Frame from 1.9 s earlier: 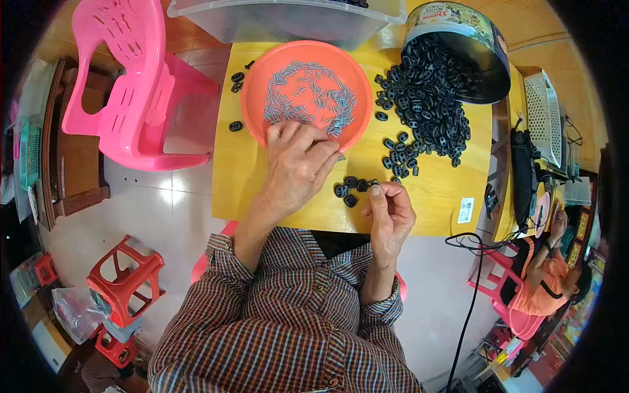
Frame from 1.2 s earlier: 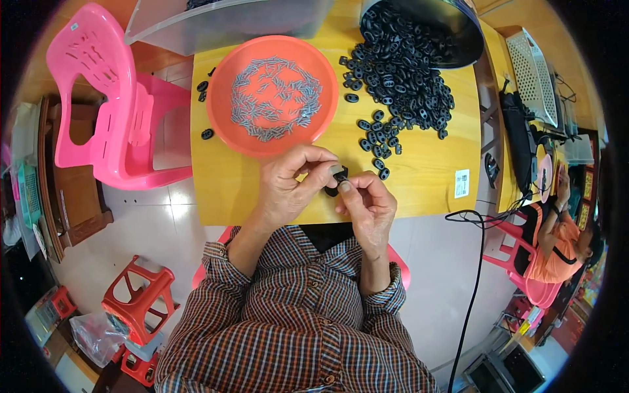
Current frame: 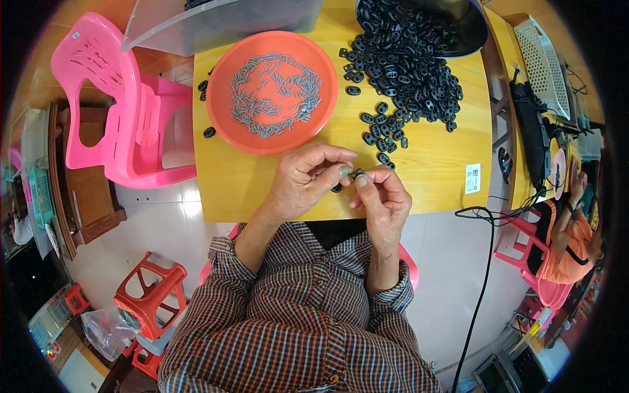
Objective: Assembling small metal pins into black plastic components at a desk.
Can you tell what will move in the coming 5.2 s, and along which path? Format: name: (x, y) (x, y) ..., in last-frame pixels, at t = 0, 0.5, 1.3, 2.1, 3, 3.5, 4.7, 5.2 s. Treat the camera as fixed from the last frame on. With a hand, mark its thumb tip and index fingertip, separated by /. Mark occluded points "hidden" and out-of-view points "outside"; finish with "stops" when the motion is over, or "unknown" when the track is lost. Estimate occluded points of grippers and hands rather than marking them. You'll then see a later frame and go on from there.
small black plastic insert: (357, 174) (357, 176) (359, 174) (357, 176) (369, 174) (377, 175) (370, 176) (377, 171)
left hand: (343, 169)/(351, 156) (344, 171)/(353, 162) (348, 168)/(356, 158) (348, 171)/(356, 159) (359, 171)/(368, 164) (363, 172)/(370, 153) (358, 172)/(365, 164) (361, 168)/(370, 159)
right hand: (363, 180)/(362, 181) (363, 180)/(363, 183) (365, 179)/(363, 182) (364, 180)/(362, 182) (375, 179)/(374, 177) (382, 179)/(381, 178) (377, 181)/(375, 183) (384, 176)/(378, 179)

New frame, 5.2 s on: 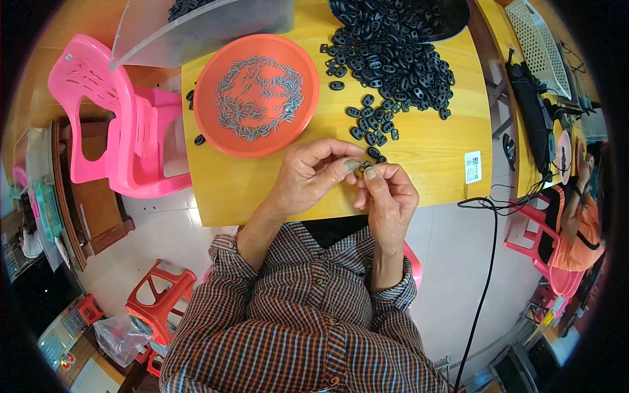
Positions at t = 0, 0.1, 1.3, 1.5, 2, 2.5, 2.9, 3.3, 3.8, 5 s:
small black plastic insert: (366, 166) (364, 166) (369, 163) (367, 164) (371, 165) (418, 167) (413, 168) (410, 168) (398, 171) (383, 175)
left hand: (349, 163)/(358, 153) (349, 163)/(357, 156) (353, 154)/(358, 155) (353, 158)/(358, 155) (354, 161)/(358, 159) (367, 167)/(368, 160) (377, 170)/(378, 160) (369, 160)/(378, 152) (370, 170)/(380, 149) (366, 179)/(378, 158)
right hand: (373, 170)/(369, 174) (372, 170)/(367, 173) (373, 169)/(369, 172) (372, 169)/(369, 173) (380, 170)/(377, 176) (426, 172)/(418, 177) (421, 172)/(413, 177) (419, 173)/(411, 177) (406, 175)/(400, 178) (389, 181)/(387, 185)

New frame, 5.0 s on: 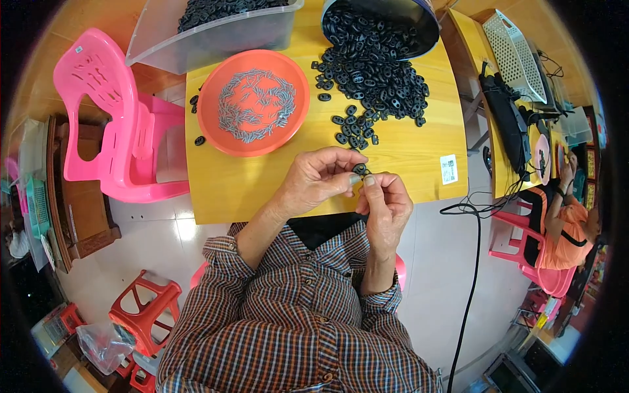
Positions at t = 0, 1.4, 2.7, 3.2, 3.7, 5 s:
black oval plastic shell: (360, 169) (357, 175) (356, 167) (351, 169) (343, 173) (343, 169)
left hand: (351, 178)/(361, 160) (347, 179)/(357, 165) (349, 173)/(357, 160) (347, 175)/(353, 160) (336, 183)/(345, 170) (332, 174)/(342, 163)
right hand: (371, 179)/(370, 183) (366, 179)/(362, 183) (365, 172)/(359, 176) (359, 174)/(355, 177) (353, 179)/(350, 186) (348, 182)/(352, 163)

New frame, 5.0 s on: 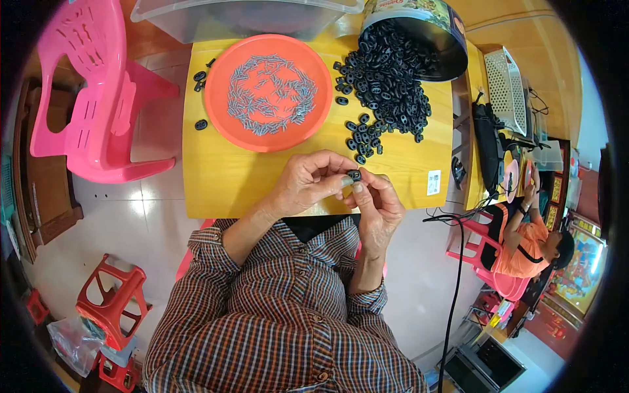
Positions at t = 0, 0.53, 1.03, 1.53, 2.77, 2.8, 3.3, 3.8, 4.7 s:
black oval plastic shell: (354, 175) (354, 175) (353, 176) (352, 174) (339, 178) (339, 178) (318, 164) hidden hidden
left hand: (344, 179)/(354, 169) (344, 181)/(356, 166) (344, 181)/(354, 167) (344, 176)/(354, 165) (334, 177)/(341, 172) (333, 177)/(340, 173) (308, 163)/(314, 156) (298, 172)/(302, 163) (301, 173)/(306, 164)
right hand: (357, 188)/(363, 171) (355, 187)/(362, 171) (354, 187)/(359, 176) (353, 182)/(358, 172) (347, 182)/(342, 188) (344, 183)/(340, 189) (356, 184)/(353, 190) (373, 172)/(375, 170) (378, 160)/(372, 157)

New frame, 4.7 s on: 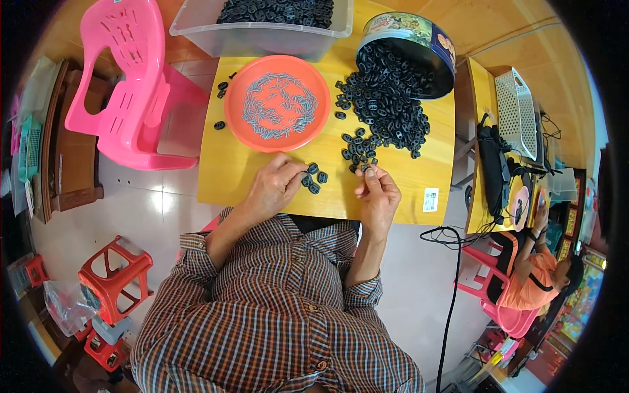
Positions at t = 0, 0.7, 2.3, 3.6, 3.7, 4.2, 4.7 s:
small black plastic insert: (367, 168) (341, 190) (333, 172) (335, 165) stops
left hand: (300, 174)/(305, 167) (333, 191)/(339, 183) (323, 170)/(322, 167) (302, 156)/(296, 134) (301, 156)/(296, 136) (300, 152)/(299, 141) (302, 151)/(304, 145)
right hand: (372, 170)/(367, 167) (350, 186)/(345, 193) (337, 174)/(334, 178) (340, 168)/(338, 171) stops

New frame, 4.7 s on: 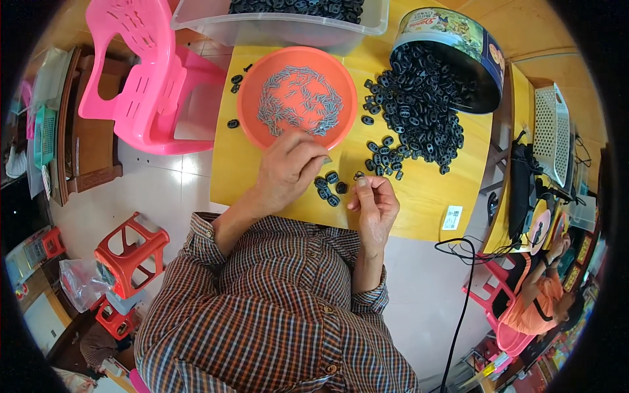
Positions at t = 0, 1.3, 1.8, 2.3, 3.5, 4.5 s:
small black plastic insert: (359, 176) (375, 181) (376, 180) hidden (377, 179) (405, 187)
left hand: (321, 159)/(323, 154) (362, 170)/(369, 160) (365, 171)/(370, 162) (365, 171)/(369, 162) (364, 172)/(371, 161) (363, 172)/(370, 166)
right hand: (364, 180)/(361, 184) (378, 187)/(373, 187) (379, 186)/(373, 186) unknown

